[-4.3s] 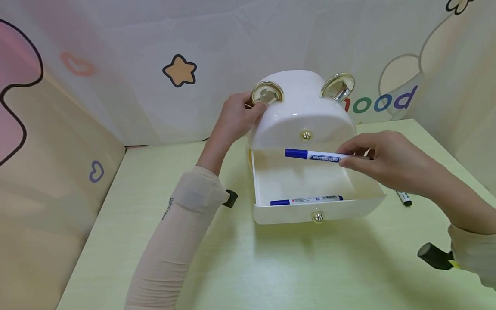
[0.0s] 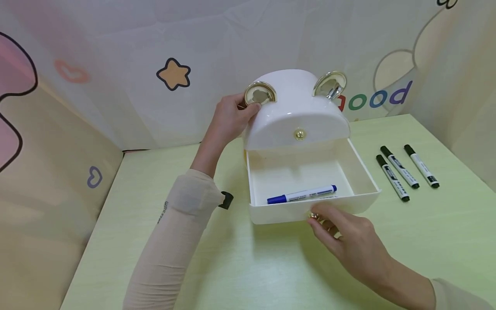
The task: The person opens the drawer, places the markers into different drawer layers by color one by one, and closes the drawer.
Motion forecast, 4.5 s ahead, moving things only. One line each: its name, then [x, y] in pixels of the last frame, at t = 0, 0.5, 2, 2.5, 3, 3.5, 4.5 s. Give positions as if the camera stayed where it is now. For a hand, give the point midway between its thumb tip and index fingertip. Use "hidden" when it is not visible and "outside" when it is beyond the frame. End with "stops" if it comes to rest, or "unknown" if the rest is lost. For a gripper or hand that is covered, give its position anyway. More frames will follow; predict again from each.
white middle drawer with gold knob: [309, 187] [308, 181] [298, 158] [297, 154] stops
right hand: [306, 215] [307, 207] [295, 167] [294, 162] [298, 169] [294, 176] [291, 179]

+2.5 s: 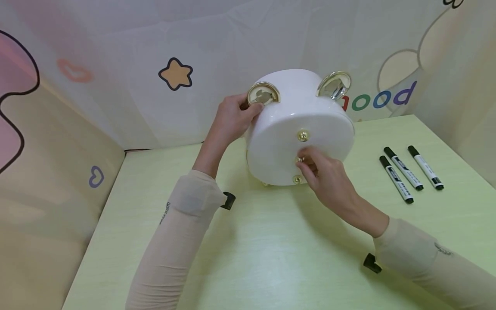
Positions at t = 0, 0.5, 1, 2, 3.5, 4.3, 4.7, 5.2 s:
white curved bottom drawer with gold knob: [295, 178] [295, 178] [295, 178] [295, 178] [295, 177] [305, 196] [307, 200] [307, 201]
right hand: [297, 163] [301, 170] [297, 177] [294, 180] [295, 183] [301, 217] [303, 225] [304, 228]

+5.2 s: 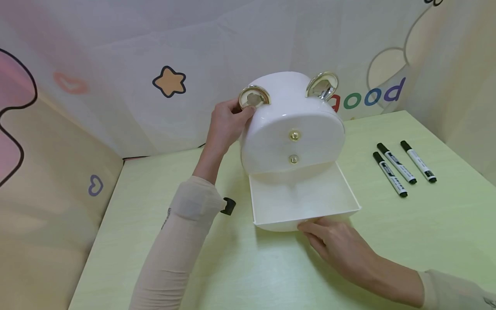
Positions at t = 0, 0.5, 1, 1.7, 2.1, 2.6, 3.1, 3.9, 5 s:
right hand: [300, 226] [308, 222] [324, 200] [367, 164] [394, 150] [413, 142] [422, 144] unknown

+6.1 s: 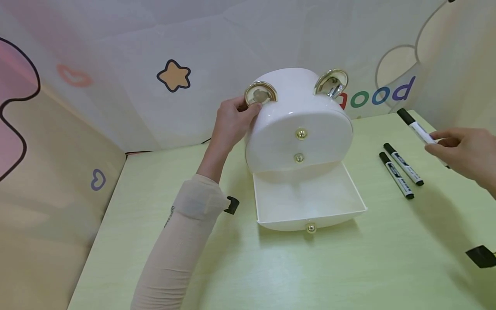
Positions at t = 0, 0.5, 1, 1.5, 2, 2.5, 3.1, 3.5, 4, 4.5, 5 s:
black-capped whiteboard marker: [424, 136] [409, 145] [386, 167] [366, 186] [351, 189] [340, 188] [319, 187] [302, 192] [298, 194] stops
right hand: [420, 144] [405, 153] [384, 175] [365, 192] [350, 194] [338, 194] [316, 192] [307, 190] [318, 181] [349, 159] [376, 145]

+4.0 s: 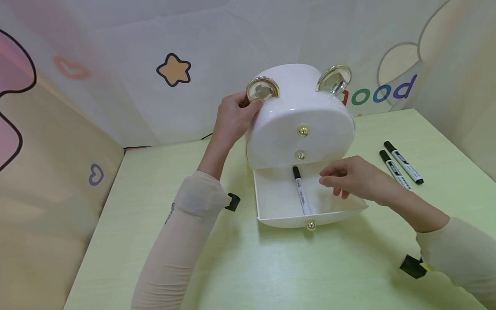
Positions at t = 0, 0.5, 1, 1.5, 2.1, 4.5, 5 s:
right hand: [318, 179] [351, 157] [378, 144] [395, 141] [402, 142] unknown

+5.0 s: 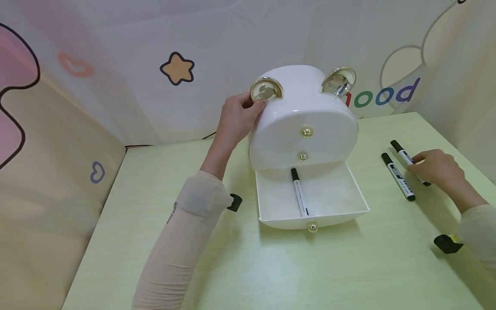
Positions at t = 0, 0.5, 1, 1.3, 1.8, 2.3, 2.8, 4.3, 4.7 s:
black-capped whiteboard marker: hidden [412, 157] [408, 155] [405, 154] [403, 165] [389, 180] [369, 191] [325, 185] [302, 192]

